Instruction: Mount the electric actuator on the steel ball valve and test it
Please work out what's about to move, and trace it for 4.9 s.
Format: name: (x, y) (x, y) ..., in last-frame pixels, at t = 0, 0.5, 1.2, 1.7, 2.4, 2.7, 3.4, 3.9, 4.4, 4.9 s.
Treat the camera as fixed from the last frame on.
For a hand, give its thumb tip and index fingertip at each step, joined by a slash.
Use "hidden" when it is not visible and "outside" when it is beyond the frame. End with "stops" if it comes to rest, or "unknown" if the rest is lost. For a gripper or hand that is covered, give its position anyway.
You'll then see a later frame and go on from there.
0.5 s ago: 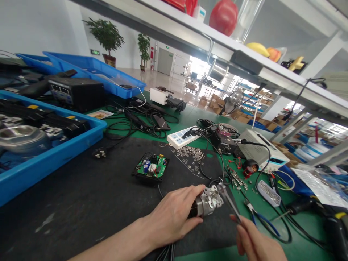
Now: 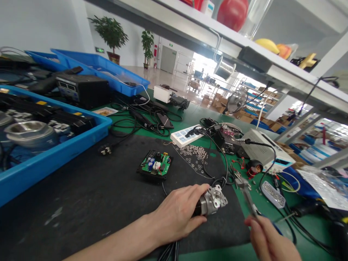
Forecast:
steel ball valve: (210, 201) (211, 201) (212, 203) (210, 205) (220, 220) (220, 234) (241, 239) (240, 238) (240, 234) (216, 212)
black electric actuator with green circuit board: (155, 165) (155, 165) (155, 165) (155, 165) (165, 172) (192, 196) (201, 222) (207, 224) (203, 219) (195, 176)
silver open-end wrench: hidden (248, 202) (252, 211) stops
left hand: (203, 223)/(211, 190) (203, 222)/(211, 190) (205, 227)/(209, 182) (190, 187)/(196, 181) (175, 174)/(170, 165) (198, 226)/(192, 177) outside/(217, 192) outside/(227, 195) (225, 257)/(207, 187) (202, 177)/(195, 181)

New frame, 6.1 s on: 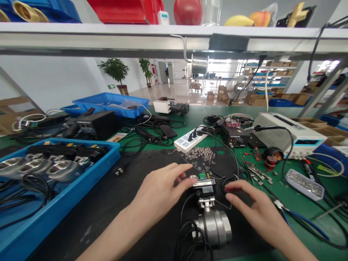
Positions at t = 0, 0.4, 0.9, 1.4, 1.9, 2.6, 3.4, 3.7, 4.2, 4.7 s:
left hand: (193, 179)/(192, 167) (190, 160)/(190, 158) (188, 155)/(188, 154) (190, 152)/(190, 150) (194, 153)/(193, 151) (193, 153)/(193, 149) (210, 182)/(214, 181) (213, 199)/(214, 199) (198, 208)/(201, 209) (202, 209)/(199, 215)
right hand: (228, 195)/(226, 188) (206, 168)/(205, 167) (207, 169)/(208, 169) (207, 169)/(211, 168) (208, 169)/(209, 171) (206, 169)/(210, 169) (213, 175)/(216, 180) (213, 194)/(216, 199) (218, 190)/(220, 198) (214, 204)/(211, 206)

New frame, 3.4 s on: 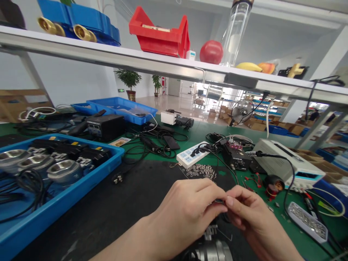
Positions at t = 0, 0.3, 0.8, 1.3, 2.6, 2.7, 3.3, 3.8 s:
left hand: (223, 206)/(227, 205) (223, 225)/(224, 225) (203, 233)/(207, 235) (206, 236)/(202, 242) (204, 234)/(202, 237) (204, 235)/(201, 239) (171, 186)/(177, 188) (165, 181)/(167, 182)
right hand: (225, 198)/(225, 204) (223, 219)/(223, 226) (226, 215)/(226, 225) (219, 232)/(215, 233) (223, 230)/(212, 231) (223, 231)/(213, 233) (200, 173)/(202, 171) (198, 173)/(202, 172)

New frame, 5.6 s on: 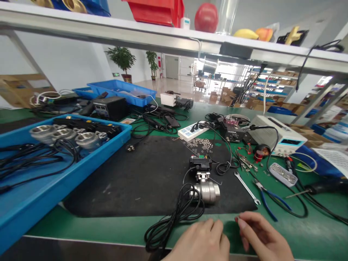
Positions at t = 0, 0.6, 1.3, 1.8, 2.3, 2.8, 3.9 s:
left hand: (219, 245)/(217, 244) (199, 180)/(203, 181) (200, 181)/(203, 183) (203, 180)/(201, 181) (203, 178)/(203, 179) (203, 174)/(199, 176) (200, 172)/(198, 174)

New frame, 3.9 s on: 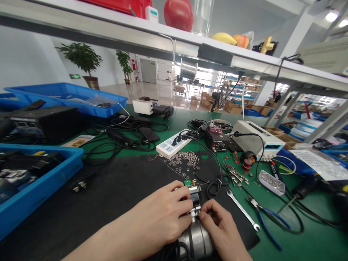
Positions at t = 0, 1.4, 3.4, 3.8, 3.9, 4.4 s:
black electric actuator with green circuit board: (192, 195) (191, 194) hidden (182, 187) (183, 187) (189, 190)
right hand: (199, 213)/(201, 220) (201, 211)/(202, 223) (222, 135)/(220, 139) (223, 132)/(224, 135) (224, 134)/(227, 135) (195, 214)/(205, 219)

